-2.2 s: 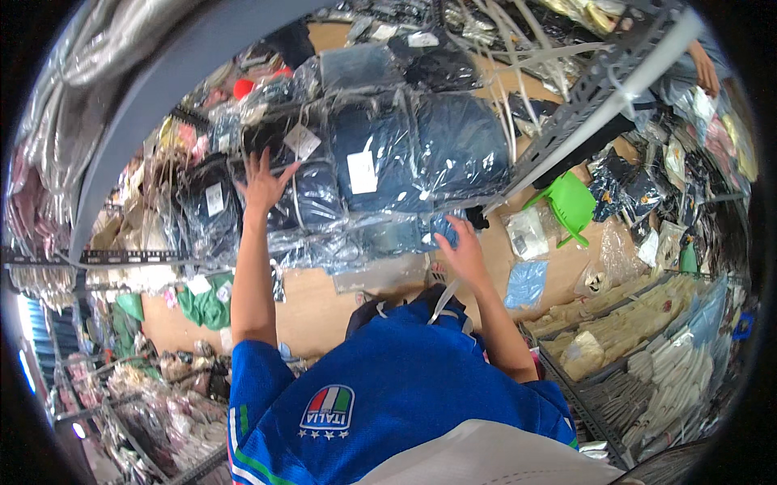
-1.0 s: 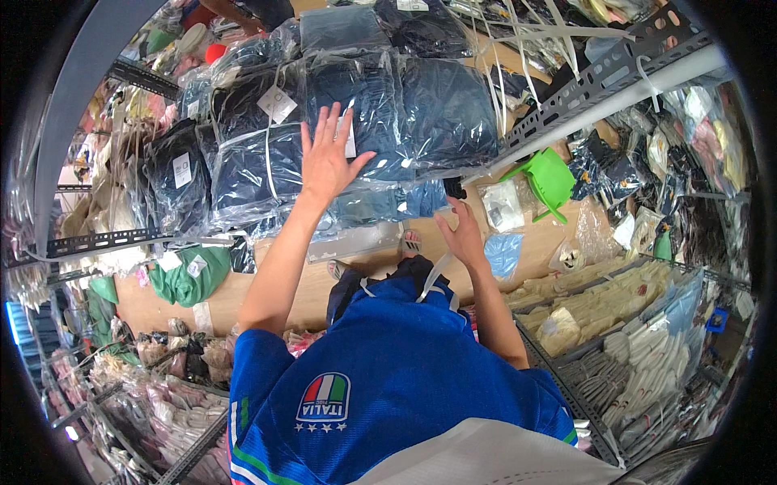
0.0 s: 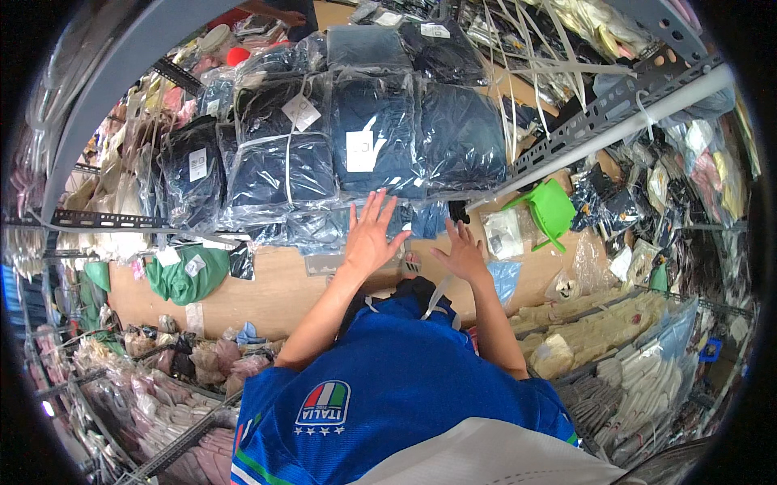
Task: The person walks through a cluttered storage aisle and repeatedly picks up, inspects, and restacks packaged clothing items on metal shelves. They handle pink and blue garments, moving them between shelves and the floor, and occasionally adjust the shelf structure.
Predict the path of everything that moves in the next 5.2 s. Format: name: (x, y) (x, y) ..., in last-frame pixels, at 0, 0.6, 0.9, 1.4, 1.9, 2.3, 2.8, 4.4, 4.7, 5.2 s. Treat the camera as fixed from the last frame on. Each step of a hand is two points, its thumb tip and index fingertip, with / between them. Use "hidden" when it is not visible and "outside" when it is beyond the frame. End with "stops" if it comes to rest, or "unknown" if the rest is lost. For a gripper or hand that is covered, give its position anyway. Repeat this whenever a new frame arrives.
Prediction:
left hand: (407, 233)/(393, 197) (399, 243)/(385, 209) (396, 243)/(383, 210) (371, 268)/(357, 246) (319, 309)/(318, 319) (312, 289)/(310, 293) (311, 298)/(309, 304) (336, 299)/(337, 305) stops
right hand: (431, 252)/(452, 219) (423, 258)/(448, 226) (434, 250)/(453, 221) (544, 180)/(591, 168) (641, 137)/(623, 108) (649, 148)/(598, 88) (641, 150)/(597, 116) (676, 120)/(613, 85) (674, 113)/(616, 81) (680, 119)/(616, 83)

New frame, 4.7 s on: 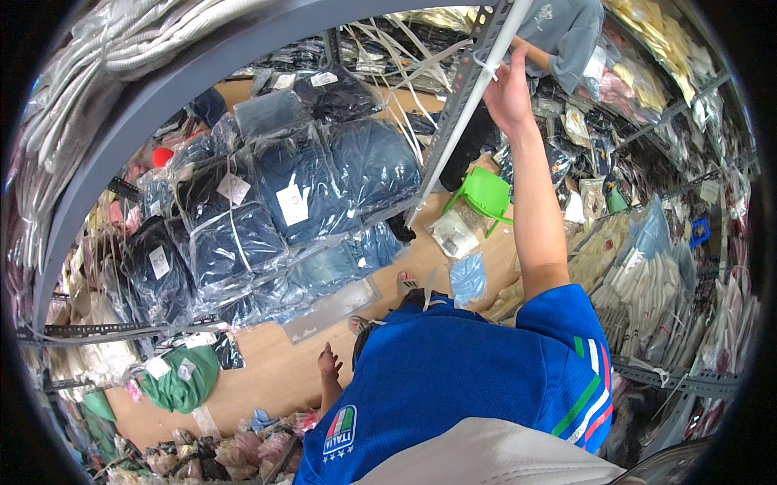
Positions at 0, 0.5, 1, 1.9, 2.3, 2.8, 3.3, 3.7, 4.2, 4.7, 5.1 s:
left hand: (326, 343)/(330, 349) (324, 346)/(328, 352) (323, 347)/(327, 352) (323, 346)/(326, 352) (325, 348)/(328, 353) (326, 349)/(329, 354) (326, 348)/(328, 353) (327, 346)/(330, 352) (327, 341)/(330, 345) (355, 416)/(384, 395) (400, 413)/(413, 412)
right hand: (526, 54)/(471, 57) (530, 55)/(470, 59) (532, 59)/(473, 58) (534, 54)/(478, 53) (531, 56)/(473, 58) (533, 58)/(473, 58) (533, 58)/(480, 54) (533, 61)/(479, 55) (509, 74)/(479, 58) (512, 67)/(488, 54) (509, 71)/(489, 58)

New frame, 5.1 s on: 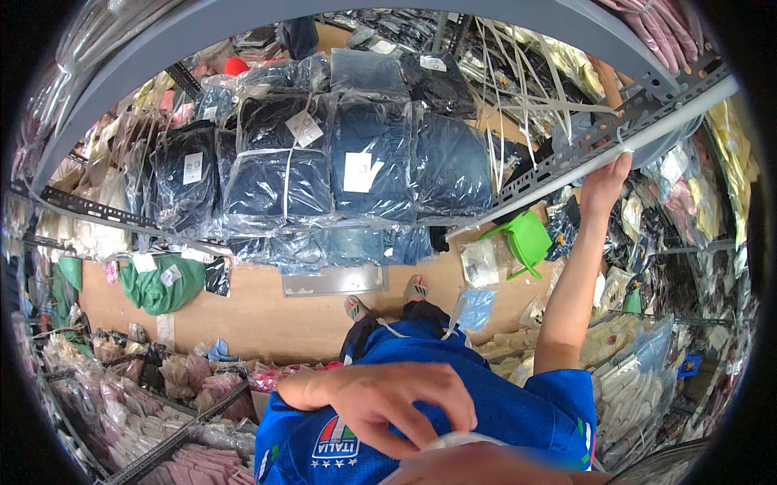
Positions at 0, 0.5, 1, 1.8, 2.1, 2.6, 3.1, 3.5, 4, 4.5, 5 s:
left hand: (419, 453)/(433, 456) (393, 303)/(390, 289) (331, 335)/(332, 346) (332, 326)/(334, 332) (332, 325)/(334, 331) (334, 325)/(337, 331) (328, 338)/(330, 345) (309, 325)/(315, 330) (281, 328)/(288, 331) (286, 335)/(293, 339) (288, 316)/(294, 319)
right hand: (627, 152)/(613, 128) (628, 154)/(615, 129) (634, 152)/(616, 123) (633, 162)/(614, 129) (638, 169)/(617, 130) (643, 155)/(631, 129) (637, 162)/(641, 155) (636, 159)/(638, 156) (632, 159)/(639, 161) stops

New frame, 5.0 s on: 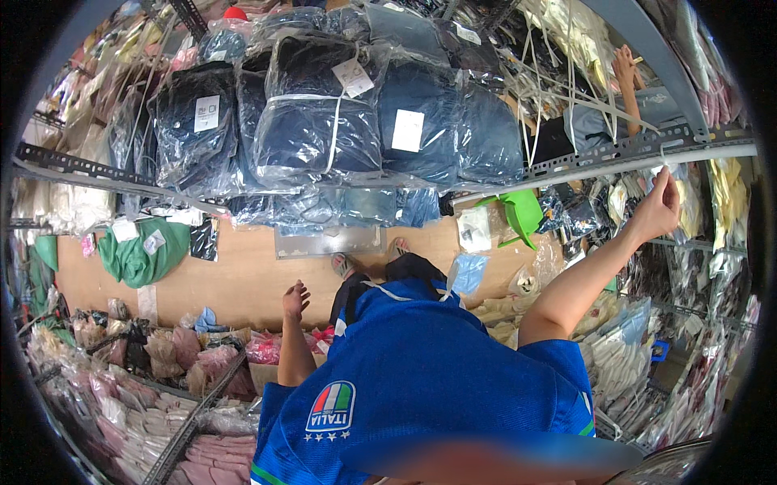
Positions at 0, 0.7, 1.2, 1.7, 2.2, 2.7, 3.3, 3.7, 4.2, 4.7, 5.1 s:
left hand: (300, 280)/(303, 284) (308, 283)/(312, 286) (308, 283)/(312, 286) (304, 282)/(308, 285) (293, 281)/(296, 286) (303, 275)/(306, 280) (435, 206)/(427, 213) (655, 176)/(659, 166) (659, 167)/(667, 165) stops

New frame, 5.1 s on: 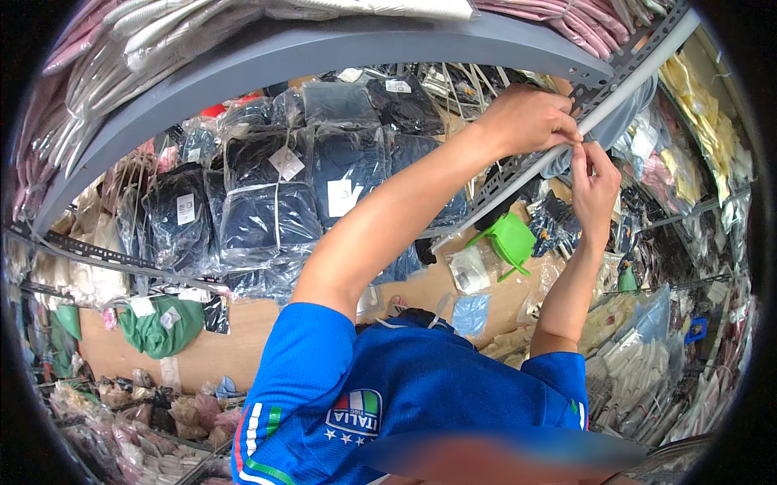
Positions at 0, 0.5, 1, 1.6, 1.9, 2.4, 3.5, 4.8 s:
left hand: (570, 145)/(572, 137) (569, 147)/(573, 140) (569, 144)/(570, 135) (567, 147)/(574, 135) (548, 178)/(552, 163) (378, 276)/(375, 269) (302, 333)/(304, 337) (305, 350)/(306, 355)
right hand: (578, 146)/(579, 157) (574, 148)/(576, 156) (575, 147)/(577, 155) (569, 156)/(576, 165) (566, 157)/(570, 167) (583, 166)/(570, 179) (575, 144)/(586, 139) (570, 147)/(577, 148)

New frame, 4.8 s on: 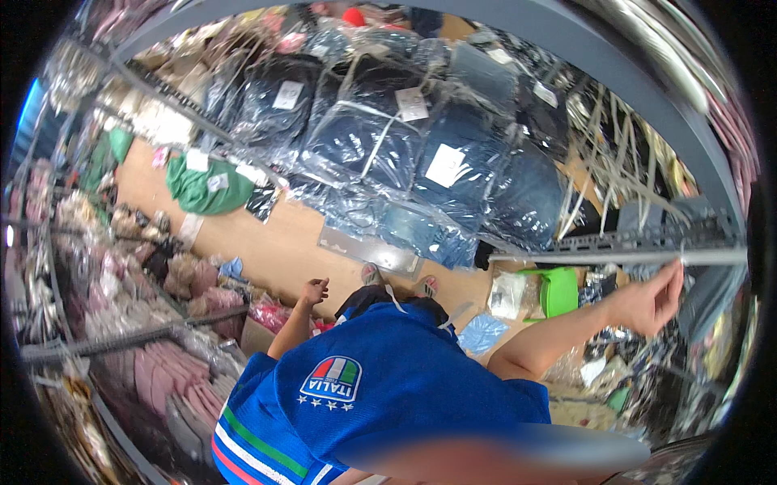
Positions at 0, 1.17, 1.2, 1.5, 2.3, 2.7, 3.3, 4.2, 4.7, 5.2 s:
left hand: (328, 278)/(326, 283) (294, 249)/(294, 254) (295, 251)/(296, 256) (299, 254)/(298, 258) (287, 229)/(287, 235) (289, 246)/(290, 250) (293, 246)/(294, 251) (287, 249)/(289, 255) (287, 248)/(289, 253) (277, 267)/(283, 274)
right hand: (674, 264)/(678, 269) (682, 272)/(681, 281) (682, 270)/(681, 280) (677, 265)/(674, 274) (679, 261)/(682, 267) (677, 259)/(682, 267) (683, 260)/(684, 267) (683, 262)/(685, 268) (682, 281)/(682, 287) (338, 170)/(340, 170)

